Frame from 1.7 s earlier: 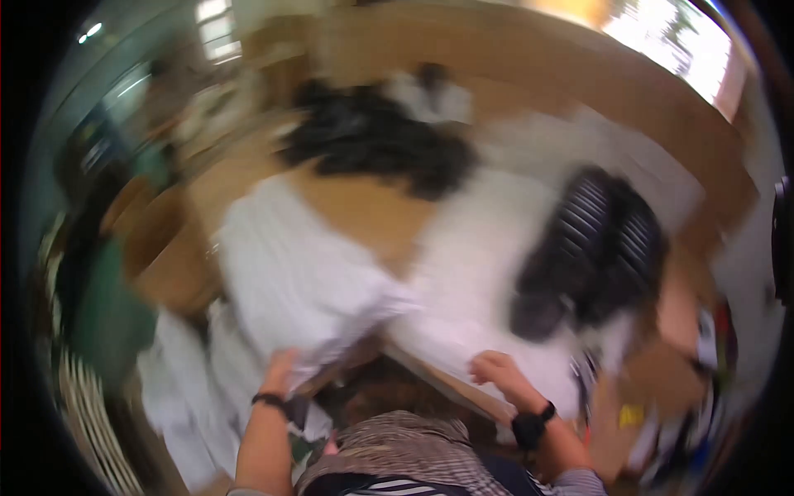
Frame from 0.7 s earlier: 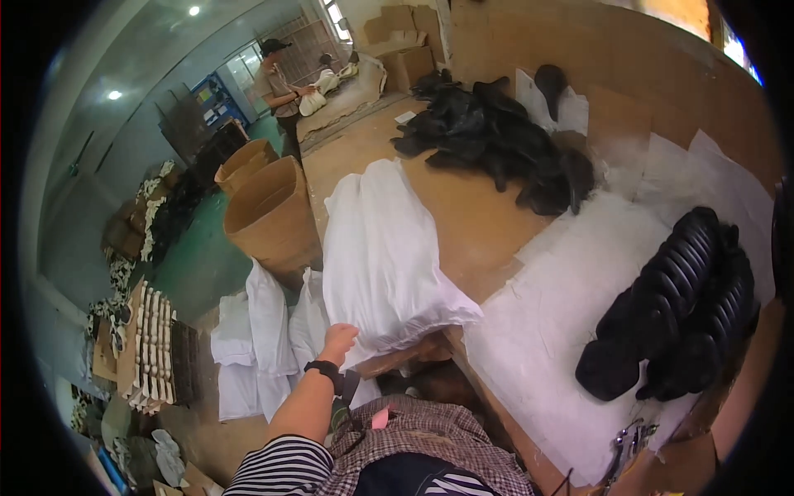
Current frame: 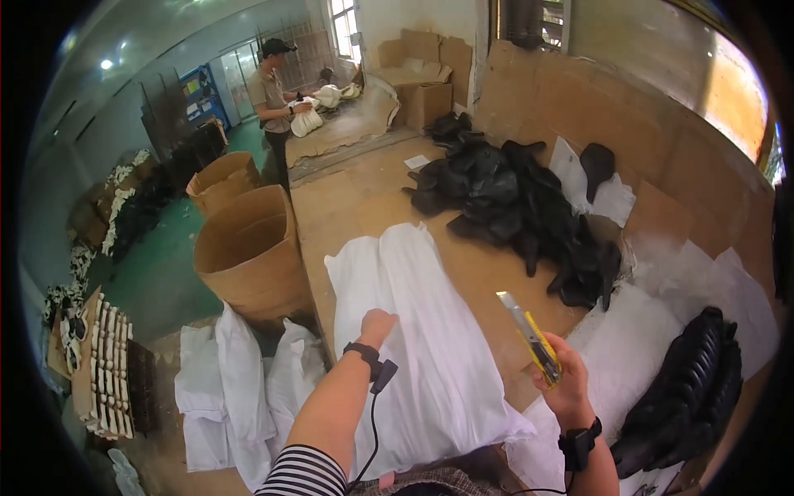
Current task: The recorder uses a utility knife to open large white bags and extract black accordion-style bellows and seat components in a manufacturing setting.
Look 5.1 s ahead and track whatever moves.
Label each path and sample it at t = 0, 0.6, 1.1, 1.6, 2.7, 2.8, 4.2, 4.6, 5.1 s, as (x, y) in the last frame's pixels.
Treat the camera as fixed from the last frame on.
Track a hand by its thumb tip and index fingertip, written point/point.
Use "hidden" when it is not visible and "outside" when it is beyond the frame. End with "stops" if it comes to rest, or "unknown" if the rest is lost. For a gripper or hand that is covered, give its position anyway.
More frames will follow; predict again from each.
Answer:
large white woven bag: (416, 347) (405, 342) (398, 342) (390, 333) (385, 363) (382, 366) (399, 360) stops
yellow utility knife: (531, 337) (475, 243) (433, 230) (410, 250) (509, 376) (512, 381) outside outside outside
left hand: (397, 317)/(390, 321) (385, 301)/(382, 306) (387, 280)/(377, 289) (375, 272)/(368, 282) (380, 354)/(383, 355) (379, 357)/(384, 357) (424, 453)/(421, 444) (419, 452)/(418, 448) (409, 458)/(408, 455)
right hand: (562, 353)/(545, 334) (482, 261)/(482, 264) (432, 251)/(432, 243) (414, 273)/(412, 270) (501, 386)/(493, 387) (509, 391)/(501, 392) (502, 489)/(504, 476) (465, 492)/(471, 478) outside/(455, 485)

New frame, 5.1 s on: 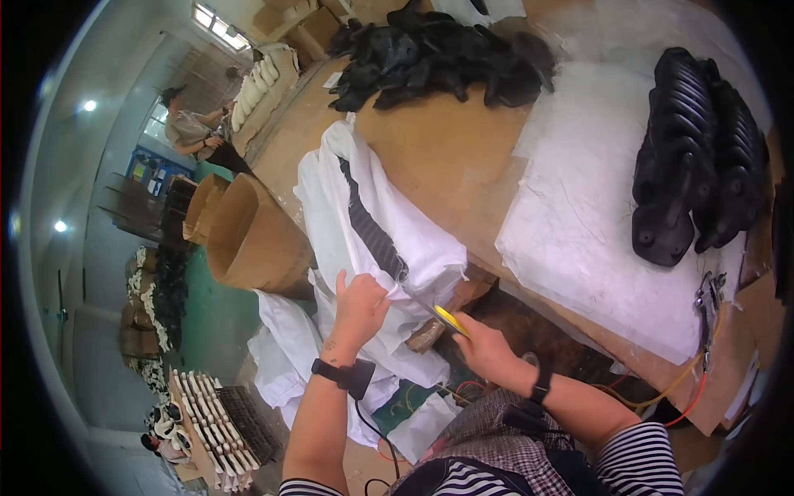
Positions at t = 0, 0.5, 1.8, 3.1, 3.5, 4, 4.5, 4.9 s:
large white woven bag: (372, 229) (367, 226) (392, 239) (308, 261) (344, 253) (354, 257) stops
yellow utility knife: (447, 319) (460, 329) (444, 304) (423, 369) (460, 359) (696, 326) hidden hidden
left hand: (391, 301)/(387, 297) (362, 306)/(363, 295) (373, 223)/(371, 219) (241, 327)/(239, 327) (270, 337)/(268, 344) (316, 364)/(303, 362) (378, 415)/(376, 415) (413, 447)/(410, 447)
right hand: (453, 336)/(455, 318) (466, 349)/(470, 327) (439, 321)/(442, 311) (431, 381)/(431, 365) (475, 374)/(477, 361) (719, 323)/(722, 311) (601, 275)/(602, 262) (566, 257)/(561, 234)

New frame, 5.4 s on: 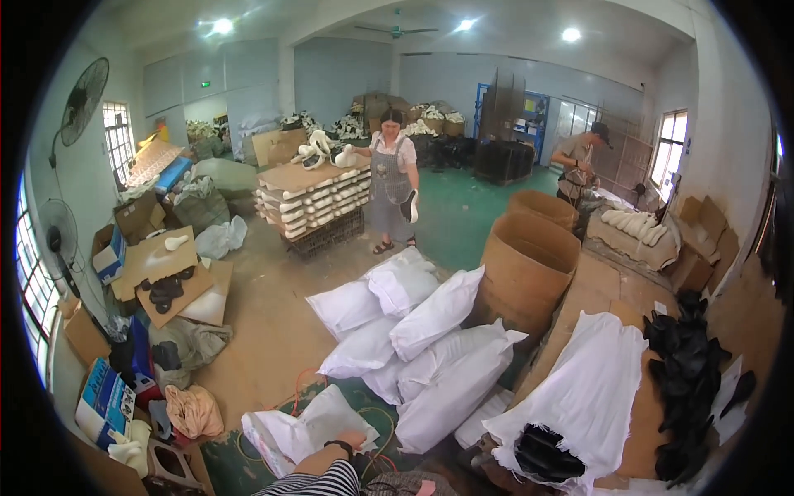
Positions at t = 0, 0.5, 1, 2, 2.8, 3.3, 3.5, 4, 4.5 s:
large white woven bag: (577, 391) (577, 391) (577, 391) (556, 370) (589, 386) (596, 389) (600, 390) (624, 385) (627, 386)
stack of nested black seat shells: (546, 453) (546, 453) (546, 453) (546, 453) (555, 434) (547, 435) (551, 438) (622, 416) (614, 414)
left hand: (361, 448)/(360, 444) (364, 450)/(366, 445) (490, 414)/(491, 410) (492, 366)/(494, 370) (584, 382)/(587, 373) (586, 390)/(590, 374) (587, 385)/(589, 372) (605, 381)/(597, 365) (609, 383)/(602, 363)
right hand: outside outside outside (570, 451)/(572, 451) (527, 491)/(517, 495) (549, 456)/(550, 465) (560, 463)/(564, 469) (647, 442)/(661, 436) (640, 442)/(650, 445)

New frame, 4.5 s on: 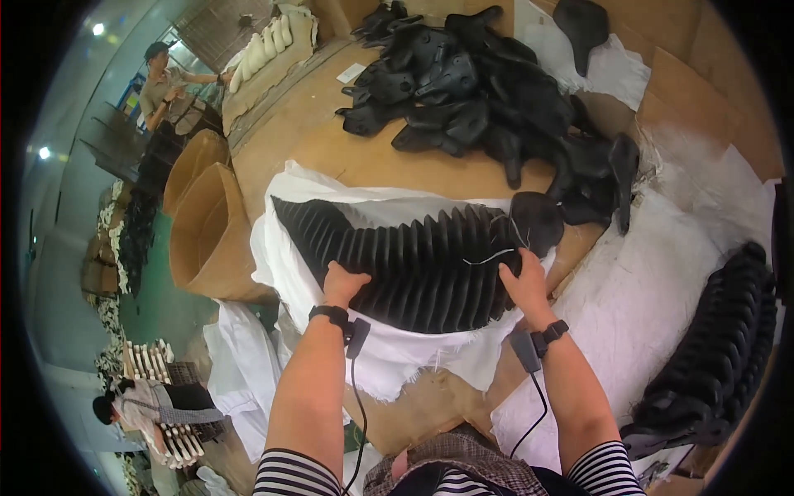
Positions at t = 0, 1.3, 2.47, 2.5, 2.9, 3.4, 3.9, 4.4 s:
stack of nested black seat shells: (428, 273) (477, 288) (373, 237) (369, 236) (364, 331) (454, 390) (449, 385) (447, 394)
single black seat shell: hidden hidden hidden hidden (553, 280) (550, 370) (675, 346) (677, 415)
left hand: (369, 276)/(337, 264) (353, 284)/(368, 287) (179, 347)/(192, 336) (176, 339)/(190, 328) (243, 305)/(268, 298) (350, 401)/(380, 399) (351, 396)/(382, 395) (349, 411)/(378, 404)
right hand: (504, 269)/(525, 246) (545, 281)/(537, 268) (541, 242)/(545, 218) (544, 249)/(549, 222) (534, 368)/(536, 325) (549, 418)/(545, 403) (659, 394)/(654, 384) (536, 416)/(549, 380)

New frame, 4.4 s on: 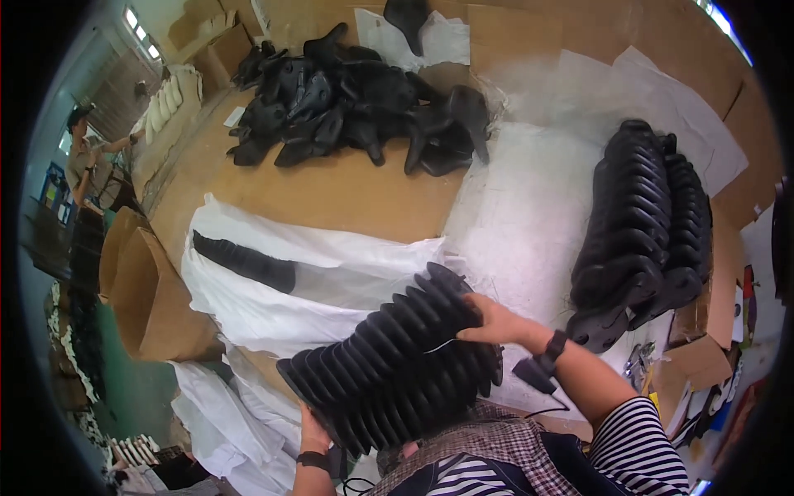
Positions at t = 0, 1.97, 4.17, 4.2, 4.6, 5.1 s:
stack of nested black seat shells: (395, 366) (470, 291) (549, 223) (554, 225) (535, 233) (551, 218)
left hand: (298, 394)/(326, 386) (384, 405)/(383, 367) (468, 331)/(451, 309) (468, 335)/(452, 311) (447, 372)/(439, 360) (404, 413)/(397, 402)
right hand: (462, 333)/(464, 300) (552, 253)/(550, 240) (564, 287)/(571, 233) (566, 287)/(574, 233) (547, 296)/(558, 259) (529, 398)/(522, 388)

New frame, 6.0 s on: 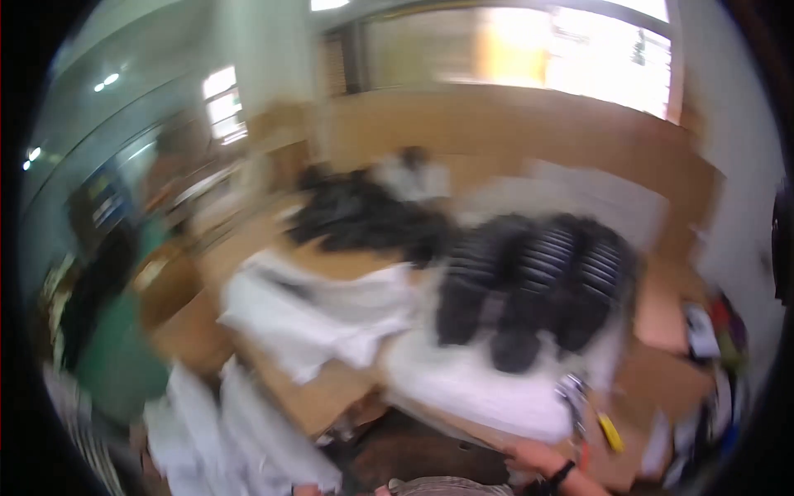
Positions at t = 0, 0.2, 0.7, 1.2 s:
left hand: (326, 492)/(318, 481) (337, 453)/(333, 456) (456, 460)/(455, 452) (392, 468)/(380, 472)
right hand: (508, 463)/(506, 454) (554, 465)/(556, 461) (636, 464)/(636, 464) (687, 445)/(693, 445)

